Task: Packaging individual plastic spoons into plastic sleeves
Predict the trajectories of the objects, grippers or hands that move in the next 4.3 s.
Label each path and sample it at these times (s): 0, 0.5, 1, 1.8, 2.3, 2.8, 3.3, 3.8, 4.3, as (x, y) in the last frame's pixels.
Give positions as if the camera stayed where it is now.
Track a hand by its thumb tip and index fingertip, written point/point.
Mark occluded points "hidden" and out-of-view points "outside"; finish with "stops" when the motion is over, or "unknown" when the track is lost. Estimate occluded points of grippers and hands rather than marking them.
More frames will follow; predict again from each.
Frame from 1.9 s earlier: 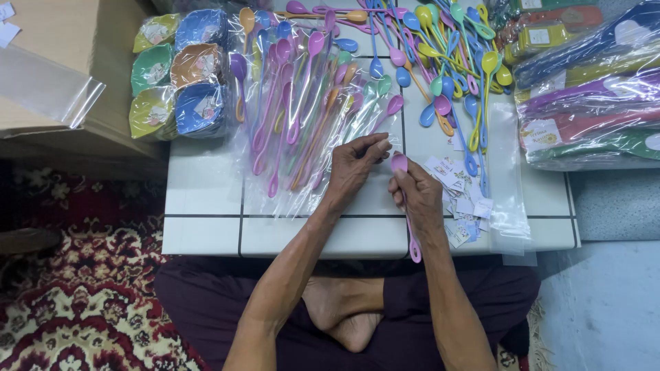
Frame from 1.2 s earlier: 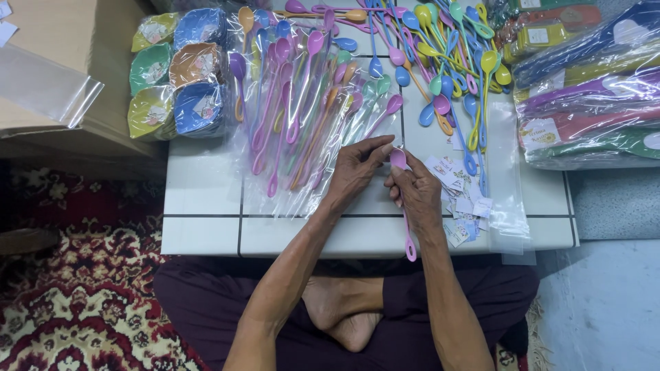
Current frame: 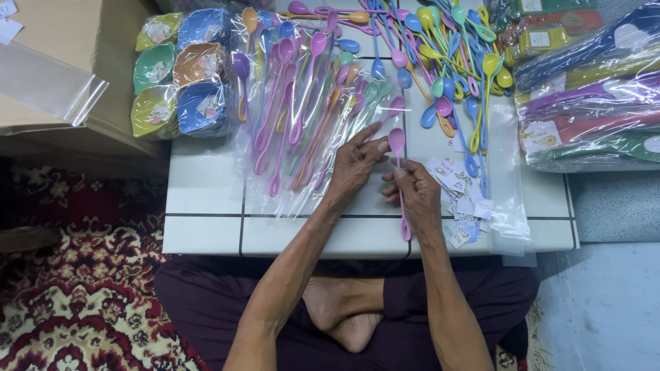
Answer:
pink plastic spoon: (401, 185) (396, 172) (392, 157) (385, 134) (381, 122) (386, 110) (383, 113) (364, 123) (361, 125)
clear plastic sleeve: (386, 108) (382, 108) (381, 108) (377, 106) (373, 104) (382, 105) (381, 109) (362, 121) (359, 124)
left hand: (385, 144)/(377, 121) (386, 141)/(385, 121) (384, 141)/(385, 123) (386, 140)/(388, 121) (386, 140)/(389, 122) (392, 146)/(397, 127) (394, 147)/(401, 130) (381, 136)/(381, 128) (384, 136)/(381, 130)
right hand: (398, 170)/(394, 161) (398, 166)/(392, 167) (393, 169)/(388, 167) (389, 177)/(386, 166) (394, 173)/(391, 166) (398, 170)/(399, 170) (400, 170)/(401, 172) (411, 174)/(421, 171) (399, 176)/(409, 163)

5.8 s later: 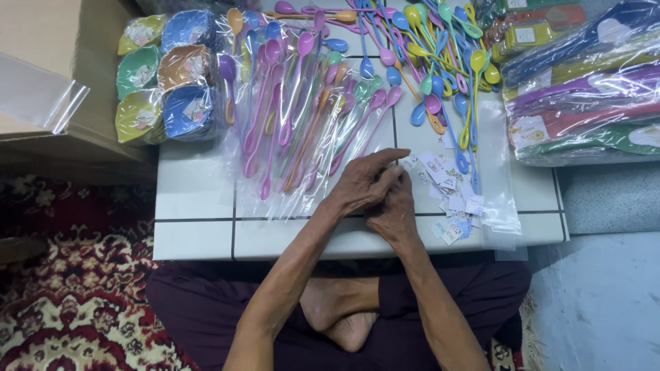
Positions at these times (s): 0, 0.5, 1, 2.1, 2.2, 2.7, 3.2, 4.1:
clear plastic sleeve: hidden (498, 169) (497, 175) (374, 139) (373, 142) (375, 140) (373, 140) (362, 110)
left hand: (397, 169)/(406, 154) (389, 154)/(384, 134) (386, 160)/(386, 144) (378, 140)/(373, 129) (386, 152)/(379, 131) (381, 148)/(369, 123) (362, 145)/(357, 106) (360, 129)/(368, 129)
right hand: (369, 189)/(370, 173) (460, 173)/(458, 160) (506, 179)/(512, 182) (389, 170)/(387, 175) (391, 169)/(387, 175) (380, 181)/(385, 171) (390, 178)/(385, 192) (392, 177)/(395, 174)

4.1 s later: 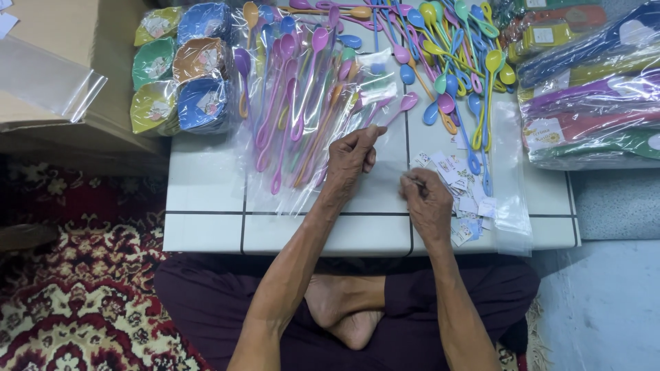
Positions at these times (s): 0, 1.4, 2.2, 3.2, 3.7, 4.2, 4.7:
blue plastic spoon: (439, 94) (439, 94) (400, 149) (453, 211) (415, 213) stops
clear plastic sleeve: (377, 108) (379, 123) (370, 119) (376, 117) (379, 110) (386, 111) (386, 112)
left hand: (374, 128)/(382, 128) (401, 155)/(402, 138) (394, 149)/(389, 122) (395, 148)/(396, 136) (396, 146)/(391, 131) (403, 154)/(398, 131) (399, 151)/(393, 134)
right hand: (404, 177)/(407, 174) (413, 172)/(414, 167) (376, 210)/(382, 196) (430, 206)/(422, 200) (409, 176)/(408, 167) (405, 178)/(404, 159) (401, 181)/(404, 161)

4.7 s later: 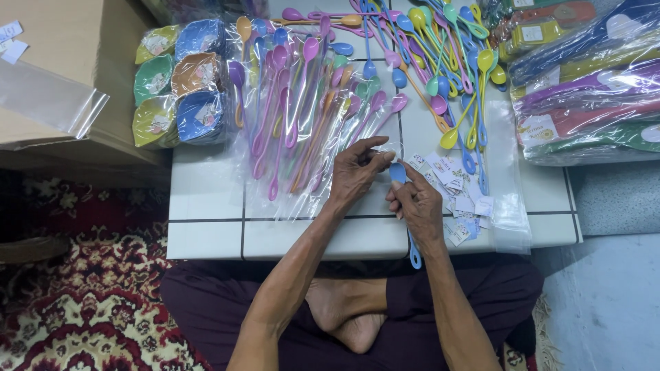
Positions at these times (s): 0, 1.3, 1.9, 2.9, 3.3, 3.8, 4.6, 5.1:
blue plastic spoon: (406, 215) (406, 218) (406, 218) (406, 216) (407, 216) (404, 206) (400, 196) (400, 185)
left hand: (393, 153)/(386, 136) (389, 149)/(381, 134) (392, 154)/(383, 136) (393, 155)/(382, 132) (395, 159)/(385, 132) (387, 150)/(368, 118) (384, 151)/(381, 131) (388, 154)/(388, 133)
right hand: (395, 183)/(398, 163) (393, 187)/(399, 164) (395, 186)/(401, 164) (400, 183)/(404, 164) (401, 181)/(401, 175) (398, 187)/(400, 170) (394, 188)/(395, 173) (397, 182)/(396, 182)

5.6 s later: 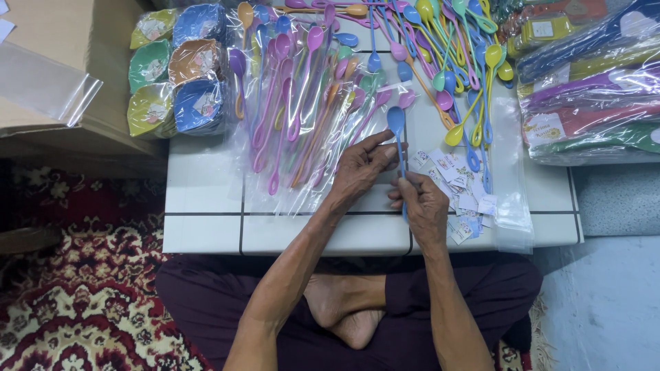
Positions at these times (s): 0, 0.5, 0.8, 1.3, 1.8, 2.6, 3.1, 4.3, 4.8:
blue plastic spoon: (401, 165) (396, 148) (394, 139) (397, 123) (386, 124) (389, 128) (392, 125) (362, 128) (377, 125)
clear plastic sleeve: (390, 108) (384, 106) (384, 103) (392, 106) (380, 112) (387, 122) (391, 121) (364, 124) (376, 122)
left hand: (395, 150)/(394, 131) (394, 148)/(393, 129) (393, 148)/(392, 131) (398, 152)/(399, 134) (394, 146)/(397, 129) (402, 155)/(399, 136) (389, 139)/(405, 134) (410, 163)/(413, 150) (399, 166)/(408, 155)
right hand: (402, 177)/(398, 175) (401, 180)/(398, 172) (402, 184)/(398, 174) (404, 181)/(398, 183) (409, 183)/(406, 179) (398, 187)/(405, 174) (401, 186)/(407, 179) (386, 204)/(382, 187) (413, 190)/(409, 175)

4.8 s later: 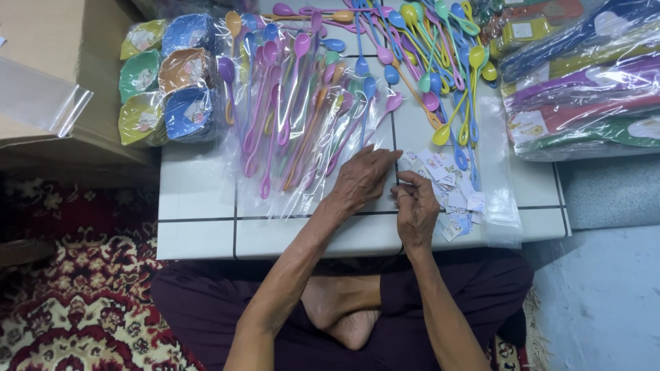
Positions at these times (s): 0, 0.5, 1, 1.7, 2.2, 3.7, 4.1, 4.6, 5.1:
blue plastic spoon: (364, 129) (337, 129) stops
clear plastic sleeve: (364, 126) (341, 124) stops
clear plastic sleeve: (497, 171) (497, 171) (497, 170) (401, 167) (380, 168) (383, 139) (374, 127) (365, 118) (362, 117)
yellow plastic spoon: (461, 104) (461, 104) (461, 104) (461, 104) (461, 104) (461, 104) (461, 104) (461, 101) (451, 180)
left hand: (390, 168)/(398, 157) (382, 150)/(369, 127) (387, 160)/(389, 146) (393, 154)/(394, 149) (369, 136)/(370, 135) (388, 156)/(382, 127) (382, 156)/(389, 135) (384, 153)/(387, 141) (384, 152)/(386, 141)
right hand: (403, 191)/(400, 177) (422, 186)/(418, 176) (507, 176)/(516, 174) (407, 177)/(410, 176) (395, 204)/(398, 205) (393, 166)/(391, 177) (401, 162)/(403, 156) (448, 136)/(438, 126) (490, 149)/(441, 163)

